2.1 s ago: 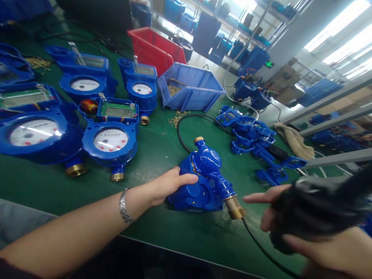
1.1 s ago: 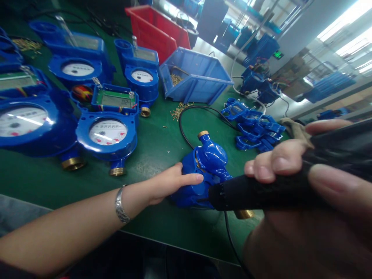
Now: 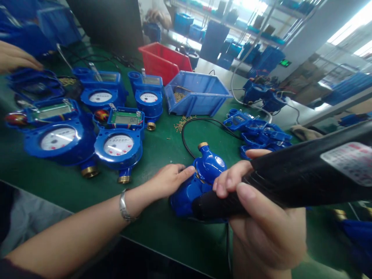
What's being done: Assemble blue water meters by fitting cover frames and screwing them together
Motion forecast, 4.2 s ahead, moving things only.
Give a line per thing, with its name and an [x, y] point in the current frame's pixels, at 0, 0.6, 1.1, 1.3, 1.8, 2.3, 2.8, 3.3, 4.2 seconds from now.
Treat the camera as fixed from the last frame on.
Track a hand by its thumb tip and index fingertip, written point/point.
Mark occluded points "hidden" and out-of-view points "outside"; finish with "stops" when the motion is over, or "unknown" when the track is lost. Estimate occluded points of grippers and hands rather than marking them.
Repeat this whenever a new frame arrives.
blue water meter: [199, 182] [201, 188] [201, 188] [201, 188] [201, 188] [207, 190] [207, 186] [206, 185] [207, 193]
black electric screwdriver: [288, 178] [311, 173] [291, 178] [283, 180] [284, 194] [265, 167] [252, 150] [245, 150] [354, 167]
left hand: [196, 168]/[191, 176] [183, 143]/[178, 139] [197, 179]/[197, 183] [200, 176]/[199, 181] [198, 178]/[199, 181] [199, 182]/[192, 173] [202, 191]/[198, 173] [201, 192]/[195, 174] [192, 188]/[190, 179]
right hand: [239, 180]/[255, 155] [240, 186]/[258, 159] [243, 188]/[256, 157] [245, 187]/[255, 156] [305, 193]/[297, 150] unknown

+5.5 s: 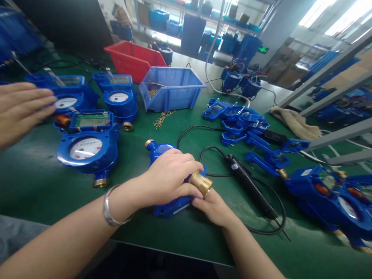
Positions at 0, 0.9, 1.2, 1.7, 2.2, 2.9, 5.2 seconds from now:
blue water meter: [173, 180] [176, 182] [179, 181] [189, 184] [196, 190] [193, 176] hidden
blue water meter: [324, 200] [324, 200] [324, 200] [324, 200] [324, 200] [324, 200] [338, 203]
left hand: [205, 195]/[203, 173] [163, 185]/[167, 166] [177, 193]/[182, 170] [185, 224]/[183, 217] [172, 236]/[179, 243] [185, 199]/[175, 159] unknown
right hand: [190, 199]/[183, 176] [194, 165]/[188, 159] [201, 160]/[192, 158] [207, 173]/[201, 168] [216, 177]/[205, 168] [240, 188]/[198, 166] outside

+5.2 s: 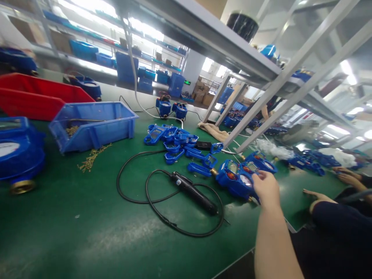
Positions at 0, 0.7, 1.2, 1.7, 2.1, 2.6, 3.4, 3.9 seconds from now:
blue water meter: [237, 180] [227, 181] [211, 205] [111, 235] [107, 235] [108, 239] [87, 224] [87, 224]
blue cover frame: [199, 169] [199, 169] [199, 169] [199, 169] [199, 169] [196, 159] [161, 241] [152, 247]
right hand: [250, 169]/[254, 167] [230, 177]/[230, 172] [222, 196]/[217, 184] [120, 232]/[141, 208] [189, 169]/[195, 160] [200, 166]/[201, 165] [149, 232]/[132, 245] [169, 223]/[128, 249]

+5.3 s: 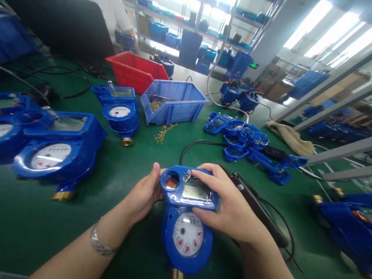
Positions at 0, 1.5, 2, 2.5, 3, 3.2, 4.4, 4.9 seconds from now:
blue water meter: [187, 222] [188, 222] [188, 230] [188, 203] [182, 202] [182, 204] [160, 191] [159, 189]
blue cover frame: [189, 188] [189, 191] [194, 207] [192, 247] [180, 243] [172, 241] hidden hidden
left hand: [162, 161]/[179, 177] [187, 196]/[180, 176] [190, 212]/[192, 184] [160, 199]/[175, 183] [173, 186]/[179, 195] [175, 201]/[182, 194] [147, 190]/[165, 184] [148, 187]/[163, 185]
right hand: [196, 207]/[188, 173] [200, 169]/[192, 175] [210, 172]/[197, 176] [208, 224]/[209, 198] [192, 232]/[196, 218] [211, 243]/[208, 222] [178, 129]/[171, 127] [155, 136]/[151, 132]

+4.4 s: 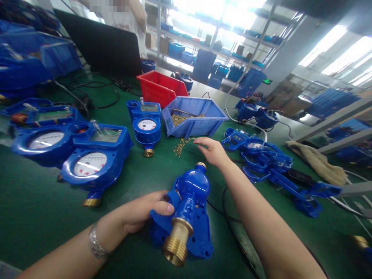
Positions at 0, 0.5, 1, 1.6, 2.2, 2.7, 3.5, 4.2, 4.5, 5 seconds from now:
blue water meter: [186, 213] [185, 211] [184, 202] [184, 198] stops
bunch of brass screws: [181, 146] hidden hidden [210, 164] [213, 163] [213, 166] stops
left hand: [176, 212]/[187, 205] [175, 208]/[185, 204] [177, 202]/[183, 192] [179, 194]/[184, 193] stops
right hand: [198, 145]/[191, 143] [173, 149]/[169, 145] [196, 162]/[196, 156] [206, 162]/[206, 158] [214, 155]/[212, 153] [218, 156]/[216, 160] [195, 191]/[206, 189] [211, 191]/[211, 184] [213, 191]/[213, 186] [219, 194]/[222, 197]

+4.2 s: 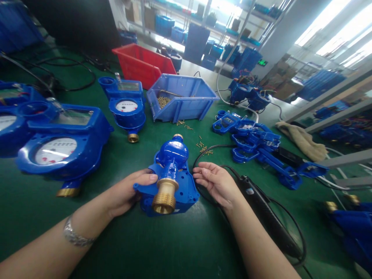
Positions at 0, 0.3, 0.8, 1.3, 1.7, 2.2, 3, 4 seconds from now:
blue water meter: [169, 177] [169, 177] [169, 178] [168, 178] [169, 177] [177, 178] stops
left hand: [161, 176]/[169, 176] [161, 176]/[168, 177] [162, 177]/[171, 176] [163, 177]/[174, 177] [162, 176]/[170, 177] [174, 178]/[176, 179] [175, 179]/[177, 176] [174, 179]/[175, 176]
right hand: [199, 171]/[200, 165] [200, 171]/[202, 167] [206, 173]/[209, 176] [194, 193]/[195, 202] [205, 192]/[207, 184] [218, 192]/[218, 191] [182, 206]/[183, 207] [205, 168]/[205, 162]

